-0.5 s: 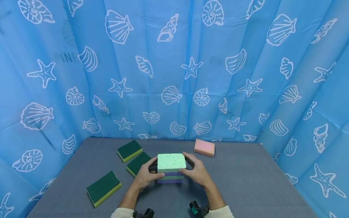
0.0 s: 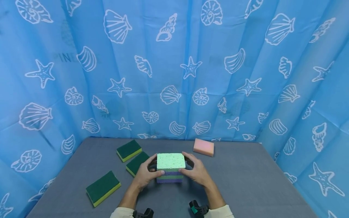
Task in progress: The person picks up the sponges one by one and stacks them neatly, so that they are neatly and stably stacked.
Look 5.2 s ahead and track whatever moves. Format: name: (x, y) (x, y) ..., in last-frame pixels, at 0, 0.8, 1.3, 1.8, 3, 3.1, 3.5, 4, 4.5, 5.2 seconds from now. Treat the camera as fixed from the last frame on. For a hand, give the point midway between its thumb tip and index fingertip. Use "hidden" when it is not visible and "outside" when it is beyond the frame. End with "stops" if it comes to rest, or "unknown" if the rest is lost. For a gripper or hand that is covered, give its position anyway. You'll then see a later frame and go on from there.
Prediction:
pink sponge: (204, 147) (204, 147) (204, 147) (204, 147) (207, 147) (207, 146) (207, 145) (209, 142) (205, 141) (190, 142)
right hand: (183, 160) (200, 149) (217, 143) (214, 145) (216, 147) (217, 147) (218, 146) (220, 143) (216, 142) (202, 144)

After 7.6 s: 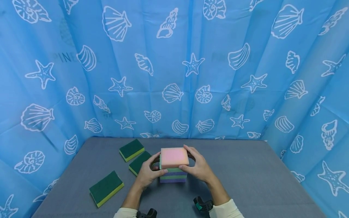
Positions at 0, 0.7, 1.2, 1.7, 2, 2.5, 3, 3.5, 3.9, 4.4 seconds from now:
pink sponge: (174, 157) (176, 158) (190, 170) stops
green and yellow sponge: (107, 188) (107, 188) (107, 188) (107, 188) (107, 188) (107, 188) (106, 188) (106, 188) (107, 184) (116, 168)
left hand: (167, 160) (167, 160) (160, 158) (124, 160) (108, 168) (102, 175) (99, 185) (101, 193) (101, 187) (108, 171)

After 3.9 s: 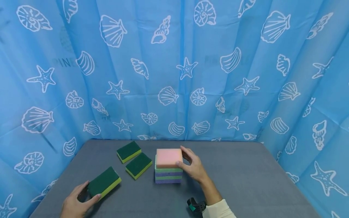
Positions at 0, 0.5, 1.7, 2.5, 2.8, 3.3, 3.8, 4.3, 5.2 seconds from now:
green and yellow sponge: (104, 184) (112, 169) (151, 148) (168, 150) (168, 152) stops
left hand: (97, 188) (105, 171) (145, 149) (163, 149) stops
right hand: (182, 154) (182, 155) (182, 154) (181, 156) (181, 156) (181, 156) (181, 156) (181, 156) (187, 145)

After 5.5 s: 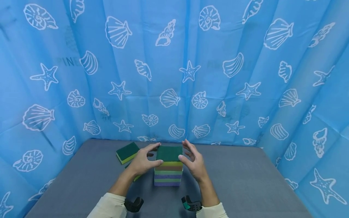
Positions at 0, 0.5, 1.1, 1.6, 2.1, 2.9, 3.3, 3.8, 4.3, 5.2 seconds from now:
green and yellow sponge: (137, 178) (137, 178) (137, 178) (137, 178) (137, 178) (134, 166) (131, 167) (132, 165) (131, 159) (128, 145)
left hand: (165, 152) (164, 150) (144, 139) (126, 146) (128, 156) (134, 166) (135, 169) (134, 167) (133, 162) (131, 146)

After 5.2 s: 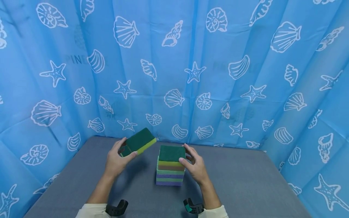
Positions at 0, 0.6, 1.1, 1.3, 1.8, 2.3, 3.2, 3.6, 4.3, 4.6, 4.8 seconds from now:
green and yellow sponge: (141, 142) (148, 137) (156, 136) (161, 137) (169, 140) (171, 144) (173, 149) stops
left hand: (135, 144) (141, 138) (148, 136) (152, 137) (160, 138) (164, 141) (166, 145) stops

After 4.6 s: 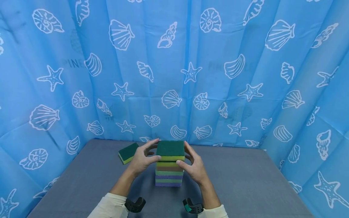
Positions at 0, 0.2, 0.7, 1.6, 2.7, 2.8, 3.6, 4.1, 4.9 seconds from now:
green and yellow sponge: (128, 153) (128, 153) (128, 153) (128, 153) (131, 151) (131, 152) (132, 143) (133, 137) (146, 131)
left hand: (163, 147) (164, 147) (164, 146) (128, 135) (126, 154) (126, 154) (126, 143) (129, 137) (142, 131)

